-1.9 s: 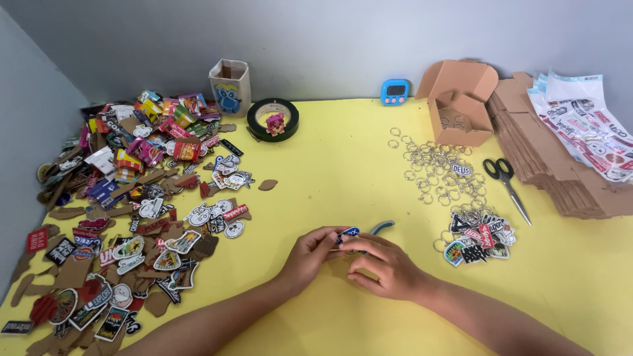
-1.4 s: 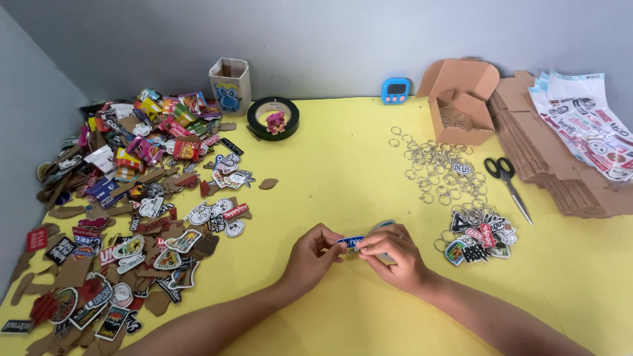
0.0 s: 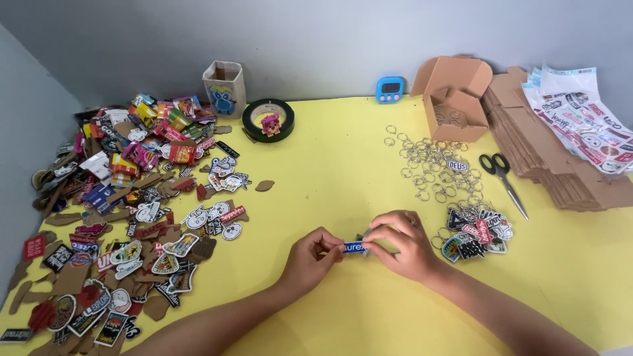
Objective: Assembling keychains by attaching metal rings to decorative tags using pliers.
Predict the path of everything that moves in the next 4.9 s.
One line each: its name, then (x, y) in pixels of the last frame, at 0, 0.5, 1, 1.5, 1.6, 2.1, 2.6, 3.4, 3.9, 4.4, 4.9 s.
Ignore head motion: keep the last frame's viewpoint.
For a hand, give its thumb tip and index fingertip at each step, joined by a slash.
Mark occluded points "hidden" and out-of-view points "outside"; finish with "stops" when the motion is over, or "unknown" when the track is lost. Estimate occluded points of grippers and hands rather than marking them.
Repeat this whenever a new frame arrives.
blue Durex tag: (353, 247) (352, 250) (353, 248) (353, 250) (353, 250) (354, 251) (355, 265) stops
metal key ring with chain: hidden hidden hidden hidden (463, 186) (467, 183) (389, 219) (357, 250) (356, 252) stops
left hand: (343, 248)/(339, 250) (344, 251)/(342, 254) (342, 248)/(339, 251) (343, 251)/(340, 253) (343, 251)/(339, 253) (343, 252)/(340, 253) (348, 268)/(345, 260) (351, 260)/(355, 256) (348, 260)/(353, 259) (347, 253)/(348, 253) (349, 257)/(351, 254)
right hand: (364, 242)/(368, 239) (354, 251)/(354, 253) (391, 231)/(386, 225) (469, 187)/(465, 177) (466, 186)/(464, 182) (469, 181)/(466, 182) (399, 213)/(404, 213) (362, 247)/(364, 247) (359, 250)/(361, 250) (359, 255)/(358, 253) (356, 258)/(358, 256)

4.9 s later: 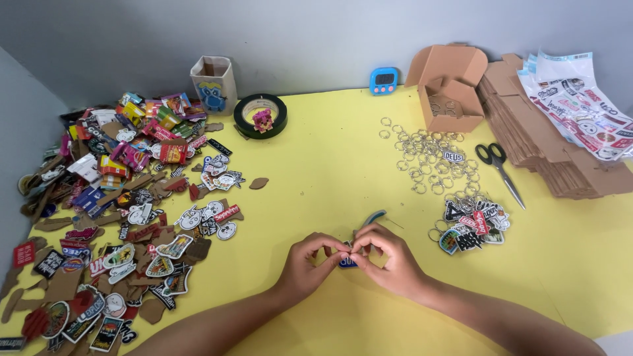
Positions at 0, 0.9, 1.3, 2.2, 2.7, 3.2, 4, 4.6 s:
blue-handled pliers: (365, 228) (364, 228) (378, 232) (364, 247) stops
left hand: (346, 255)/(347, 251) (341, 251)/(330, 247) (338, 248)/(326, 246) (337, 248)/(323, 246) (336, 246)/(342, 248) (335, 247)/(342, 261) (336, 249)/(337, 260) (334, 251)/(334, 263)
right hand: (352, 255)/(354, 253) (367, 238)/(362, 214) (367, 246)/(369, 228) (367, 254)/(367, 244) (368, 252)/(369, 241) (367, 252)/(369, 243) (368, 254)/(368, 244) (361, 254)/(365, 246)

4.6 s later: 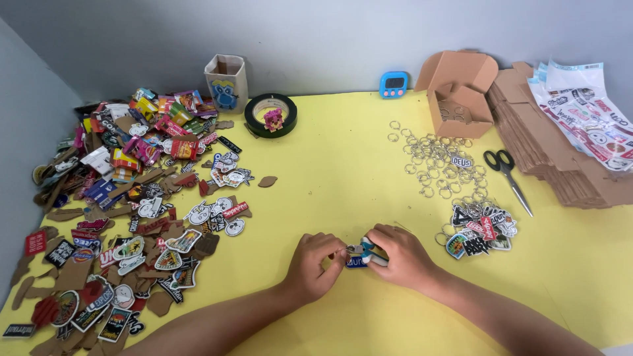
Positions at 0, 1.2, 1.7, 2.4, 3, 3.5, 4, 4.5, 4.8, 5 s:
blue-handled pliers: (368, 250) (369, 251) (371, 256) (378, 225) (393, 214) stops
metal key ring with chain: (346, 253) (345, 254) (347, 264) (351, 264) (357, 264) (357, 249) (364, 209) (356, 223) (358, 228) (358, 231)
left hand: (343, 251)/(342, 263) (337, 254)/(333, 267) (342, 263)/(333, 273) (347, 257)/(346, 269) (353, 259)/(353, 269) (358, 247)/(345, 245) (345, 208)/(339, 202) (355, 227)/(349, 214) (362, 233)/(355, 215) (362, 238)/(355, 214)
right hand: (368, 256)/(372, 247) (376, 252)/(375, 245) (375, 239)/(378, 244) (372, 242)/(372, 213) (358, 263)/(360, 256) (361, 251)/(360, 248) (363, 209)/(361, 204) (363, 225)/(359, 221) (367, 229)/(361, 226) (367, 233)/(360, 228)

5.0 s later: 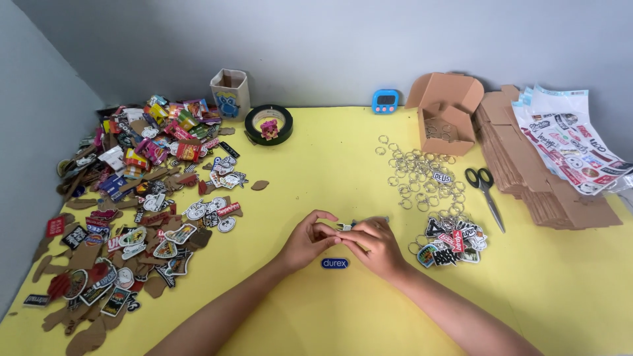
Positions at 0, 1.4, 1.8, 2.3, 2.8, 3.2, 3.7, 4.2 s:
blue Durex tag: (335, 263) (333, 261) (329, 251) (329, 254) (328, 251) stops
metal key ring with chain: (338, 235) (347, 247) (342, 253) stops
left hand: (342, 242)/(338, 220) (331, 267)/(326, 258) (332, 260)/(327, 253) (335, 264)/(331, 257) (334, 259)/(330, 257) (333, 258)/(330, 260) (333, 262)/(333, 261) (330, 256)/(330, 257)
right hand: (345, 238)/(339, 233) (348, 247)/(348, 246) (342, 251)/(344, 251) stops

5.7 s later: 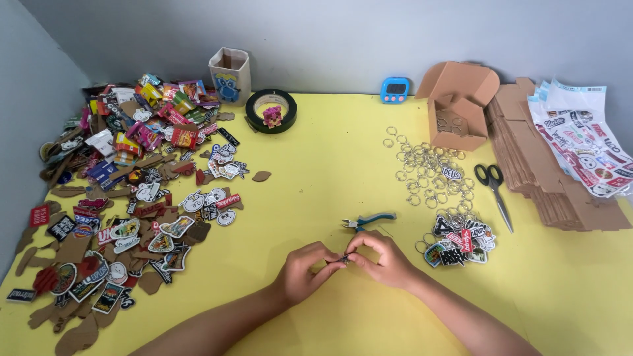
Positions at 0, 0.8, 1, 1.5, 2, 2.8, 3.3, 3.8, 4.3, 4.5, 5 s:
blue Durex tag: (342, 259) (344, 258) (342, 258) (343, 258) (344, 259) (340, 259) (341, 259) (339, 264) (336, 269) (335, 273) (336, 274)
blue-handled pliers: (365, 222) (365, 222) (365, 222) (365, 222) (365, 222) (365, 222) (365, 230) (366, 219) (371, 251) (358, 264) (355, 264)
metal key ring with chain: (346, 259) (348, 259) (346, 258) (347, 258) (348, 259) (348, 264) (343, 266) (339, 272) (333, 278) stops
right hand: (348, 254)/(349, 255) (349, 255)/(349, 255) (348, 256)/(351, 254) (347, 255)/(349, 256) (349, 255)/(349, 257) (347, 257)/(354, 262) (359, 249)/(359, 223) (365, 228)/(362, 208) (366, 247)/(362, 247) (356, 258)/(351, 254) (350, 260)/(349, 254)

